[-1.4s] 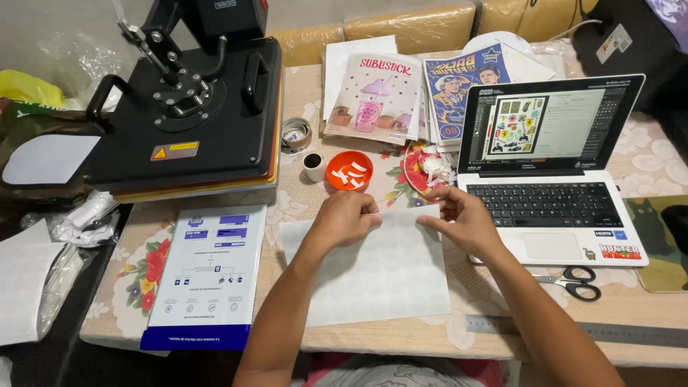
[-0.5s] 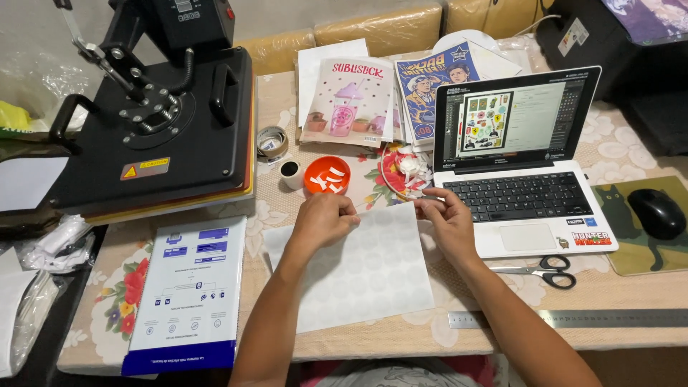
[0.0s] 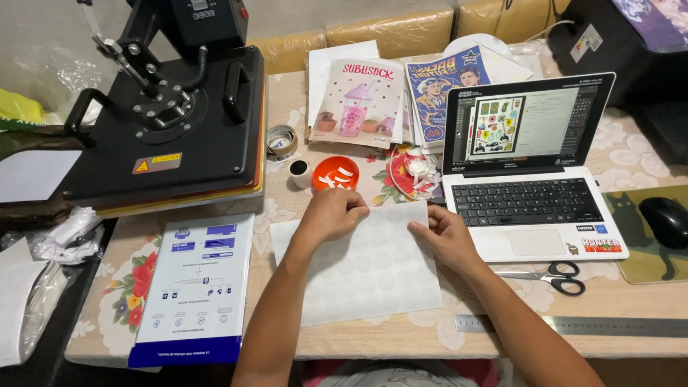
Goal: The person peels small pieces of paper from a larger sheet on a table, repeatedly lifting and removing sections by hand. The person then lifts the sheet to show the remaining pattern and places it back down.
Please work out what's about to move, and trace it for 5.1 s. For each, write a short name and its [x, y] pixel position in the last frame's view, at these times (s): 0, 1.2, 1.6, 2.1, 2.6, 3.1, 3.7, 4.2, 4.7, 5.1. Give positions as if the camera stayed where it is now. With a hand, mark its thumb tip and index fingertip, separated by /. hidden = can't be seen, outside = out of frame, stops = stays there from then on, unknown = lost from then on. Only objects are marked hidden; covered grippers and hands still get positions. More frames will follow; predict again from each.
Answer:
white sheet with faint circle pattern: [359, 264] [353, 224] [355, 185] [358, 180] [350, 187] [389, 290] [369, 283] stops
small white tape strip: hidden hidden hidden hidden hidden hidden hidden [325, 181] [330, 175] [341, 213]
left hand: [365, 213]/[365, 213] [282, 208]/[278, 197] [277, 189]/[272, 177] [289, 211]/[269, 174] [283, 229]/[261, 188] [298, 282]/[302, 268] [328, 234]/[304, 209] [324, 236]/[311, 214] [326, 233]/[308, 214] [343, 224]/[340, 220]
right hand: [411, 225]/[411, 217] [414, 230]/[429, 188] [417, 205]/[424, 177] [422, 194]/[431, 168] [423, 197]/[426, 172] [400, 222]/[380, 208] [377, 221]/[365, 208] [337, 187]/[333, 180] [327, 176]/[326, 171] [349, 204]/[348, 191]

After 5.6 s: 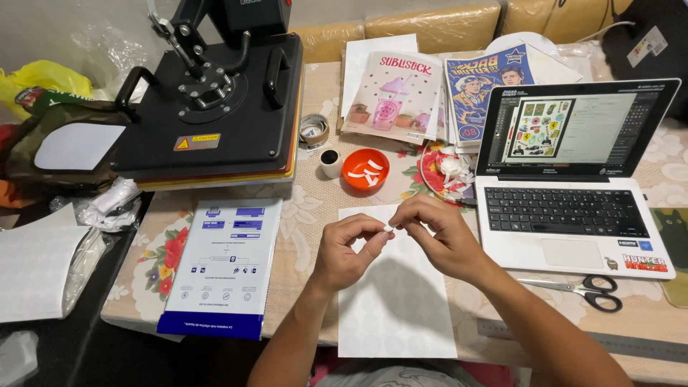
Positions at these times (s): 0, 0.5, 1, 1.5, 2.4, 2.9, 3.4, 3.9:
small white tape strip: [388, 228] [392, 234] [397, 231] [398, 237] [400, 241] [464, 203] [422, 293] [419, 288]
white tape backing scrap: hidden hidden hidden hidden hidden [406, 211] [451, 157] hidden
left hand: [388, 234]/[389, 233] [390, 238]/[394, 239] [395, 234]/[397, 236] [396, 239]/[399, 238] [400, 241]/[401, 241] [400, 216]/[399, 218] [450, 156]/[442, 163] [354, 224]/[350, 206]
right hand: [406, 221]/[391, 222] [409, 221]/[397, 229] [414, 223]/[401, 228] [407, 239]/[403, 232] [409, 244]/[405, 243] [480, 214]/[475, 210] [435, 289]/[424, 289] [431, 283]/[421, 280]

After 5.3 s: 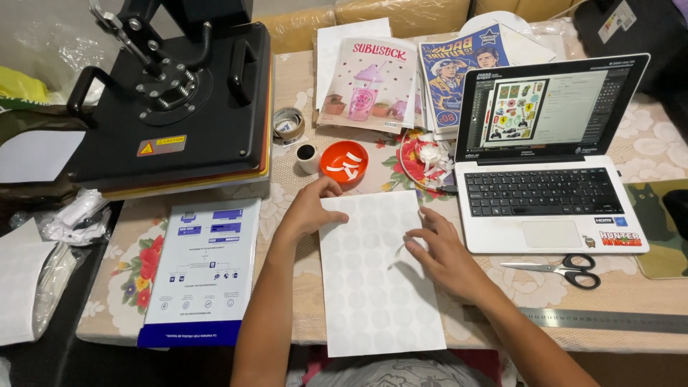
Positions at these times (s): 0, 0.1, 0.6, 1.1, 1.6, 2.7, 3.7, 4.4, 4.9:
white sheet with faint circle pattern: [378, 271] [375, 270] [385, 268] [391, 276] [390, 276] [393, 274] [392, 285] [388, 287] [373, 280]
small white tape strip: [400, 248] [406, 235] [430, 225] [381, 181] [371, 193] [367, 194] hidden hidden hidden
left hand: [348, 222]/[341, 194] [347, 214]/[333, 186] [357, 218]/[355, 207] [367, 220]/[367, 207] [364, 206]/[365, 203] [363, 207]/[363, 188] [363, 219]/[357, 200] [359, 217]/[343, 199] [336, 214]/[320, 200]
right hand: [407, 243]/[408, 239] [418, 228]/[405, 229] [445, 222]/[429, 211] [387, 178]/[384, 172] [375, 186]/[371, 182] [376, 205]/[368, 198] [376, 213]/[384, 214] [372, 221]/[379, 221] [399, 205]/[402, 202]

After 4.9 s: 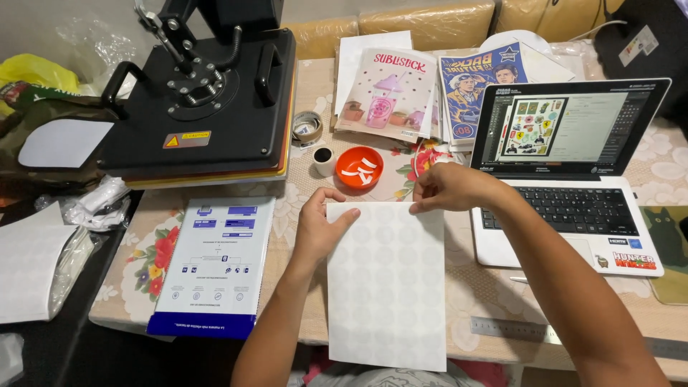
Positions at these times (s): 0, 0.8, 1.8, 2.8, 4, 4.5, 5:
small white tape strip: hidden [358, 174] [385, 183] [393, 216] [397, 216] stops
left hand: [352, 215]/[337, 201] [356, 181]/[358, 173] [378, 179]/[377, 179] [391, 221]/[393, 221] [394, 219]/[398, 220] stops
right hand: [415, 211]/[417, 208] [409, 232]/[408, 210] [400, 204]/[400, 190] [404, 218]/[397, 221] [402, 220]/[397, 219] stops

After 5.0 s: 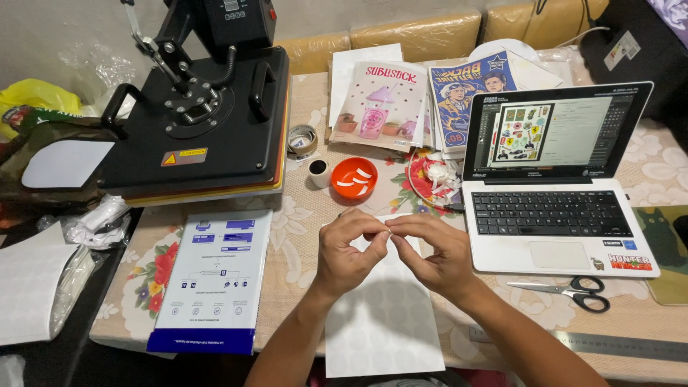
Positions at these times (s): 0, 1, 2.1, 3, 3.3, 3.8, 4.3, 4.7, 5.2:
small white tape strip: [388, 230] [422, 273] [420, 235] [401, 200] [400, 206] [398, 211] stops
left hand: [388, 230]/[389, 233] [420, 166]/[418, 170] [370, 244]/[365, 220] [385, 230]/[390, 214] [385, 225]/[390, 214] [389, 221]/[391, 215] [394, 223]/[397, 221] stops
right hand: [391, 236]/[388, 230] [429, 273]/[420, 269] [418, 242]/[410, 227] [404, 193]/[400, 189] [406, 202]/[402, 197] [407, 209]/[399, 204] [407, 210]/[398, 211] [405, 220]/[399, 209] [405, 224]/[402, 207]

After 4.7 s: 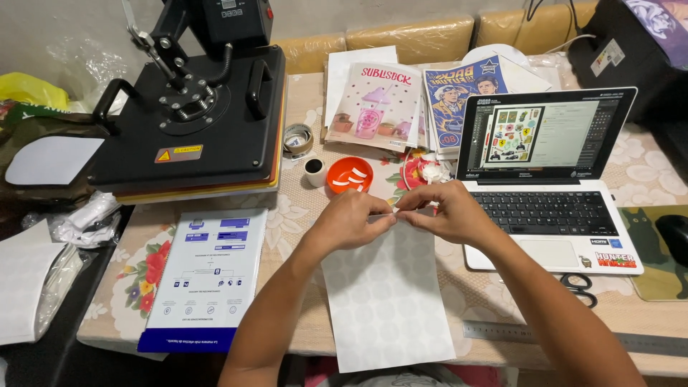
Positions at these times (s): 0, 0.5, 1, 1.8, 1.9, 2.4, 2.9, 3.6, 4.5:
white sheet with faint circle pattern: [387, 286] [387, 284] [386, 286] [385, 287] [385, 288] [386, 285] [376, 258] [374, 216] [382, 270]
left hand: [390, 219]/[394, 219] [390, 220]/[395, 219] [389, 223]/[395, 221] [388, 224]/[391, 226] [384, 231]/[383, 226] [350, 234]/[354, 220] [332, 209]/[334, 200] [293, 221]/[288, 215] [332, 246]/[314, 219]
right hand: [402, 217]/[395, 207] [401, 222]/[398, 205] [397, 219]/[397, 215] [400, 227]/[397, 209] [400, 226]/[397, 209] [408, 225]/[407, 204] [425, 247]/[420, 232] [441, 219]/[444, 203] [427, 270]/[453, 226]

